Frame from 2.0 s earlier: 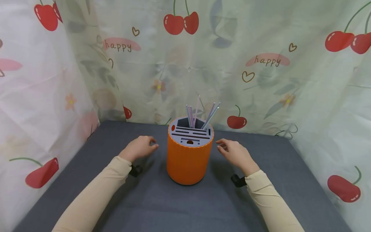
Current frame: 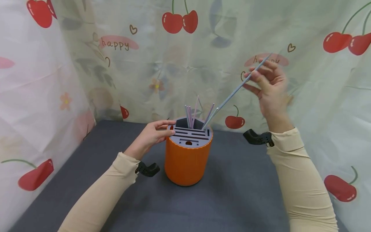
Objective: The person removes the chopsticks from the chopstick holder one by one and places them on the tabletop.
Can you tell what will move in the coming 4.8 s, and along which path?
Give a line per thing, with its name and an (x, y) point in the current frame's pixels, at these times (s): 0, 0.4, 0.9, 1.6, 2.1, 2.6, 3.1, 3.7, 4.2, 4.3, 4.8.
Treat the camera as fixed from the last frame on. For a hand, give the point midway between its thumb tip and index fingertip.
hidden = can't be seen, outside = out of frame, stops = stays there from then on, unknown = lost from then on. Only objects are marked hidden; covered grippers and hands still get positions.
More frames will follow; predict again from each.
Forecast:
light blue chopstick: (241, 86) (244, 116) (220, 167) (217, 172) stops
right hand: (251, 70) (250, 90) (218, 142) (214, 149) (214, 150) (213, 150) (215, 138) (212, 117) (210, 120) stops

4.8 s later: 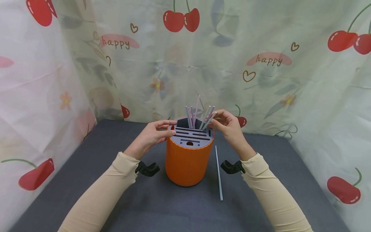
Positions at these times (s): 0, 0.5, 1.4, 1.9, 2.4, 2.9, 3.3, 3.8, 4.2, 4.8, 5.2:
purple chopstick: (209, 118) (207, 118) (239, 126) (230, 169) (230, 173) stops
pale green chopstick: hidden hidden (212, 122) (212, 122) (212, 122) (212, 122) (212, 122) (212, 122) (212, 122) (212, 122) (245, 92)
right hand: (209, 119) (208, 118) (240, 101) (225, 145) (224, 151) (224, 152) (223, 152) (224, 149) (220, 118) (209, 125) (252, 84)

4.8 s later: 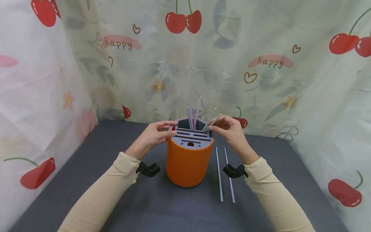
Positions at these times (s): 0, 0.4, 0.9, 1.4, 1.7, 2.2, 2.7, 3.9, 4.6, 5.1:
pale green chopstick: (213, 123) (246, 94) (248, 135) (240, 171) (240, 175) stops
pale green chopstick: (209, 119) (209, 119) (209, 119) (209, 119) (209, 119) (209, 119) (209, 119) hidden (245, 175) (245, 176)
right hand: (210, 126) (253, 85) (248, 113) (234, 150) (232, 154) (232, 155) (227, 118) unknown

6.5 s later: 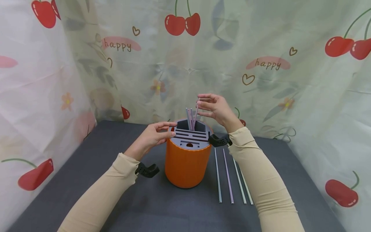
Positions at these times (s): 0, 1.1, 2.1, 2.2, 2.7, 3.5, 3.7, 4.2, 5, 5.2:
pink chopstick: (197, 113) (259, 115) (251, 180) (250, 180) (249, 180) (250, 184) stops
purple chopstick: (192, 119) (192, 119) (192, 119) (192, 119) (192, 119) (192, 119) (192, 119) (192, 119) (251, 100) (246, 117)
right hand: (198, 100) (265, 82) (238, 154) (238, 154) (237, 154) (222, 106) (203, 110) (191, 121) (259, 74) (250, 91)

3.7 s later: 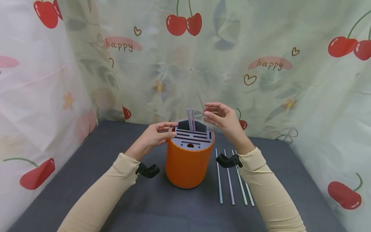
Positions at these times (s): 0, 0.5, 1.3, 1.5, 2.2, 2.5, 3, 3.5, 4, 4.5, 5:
purple chopstick: (193, 119) (193, 119) (253, 101) (247, 118) (236, 174) (236, 177) stops
right hand: (204, 110) (192, 121) (261, 74) (252, 91) (230, 148) (229, 152) (227, 154) (227, 154) (227, 129) (202, 112) (190, 122)

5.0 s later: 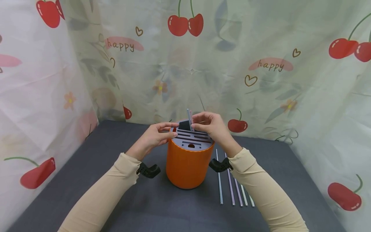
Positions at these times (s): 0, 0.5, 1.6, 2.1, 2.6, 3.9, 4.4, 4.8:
pink chopstick: (192, 120) (203, 114) (261, 160) (257, 180) (256, 181) (256, 181) hidden hidden
right hand: (191, 122) (202, 110) (254, 135) (246, 157) (246, 159) (244, 144) (214, 107) (189, 119)

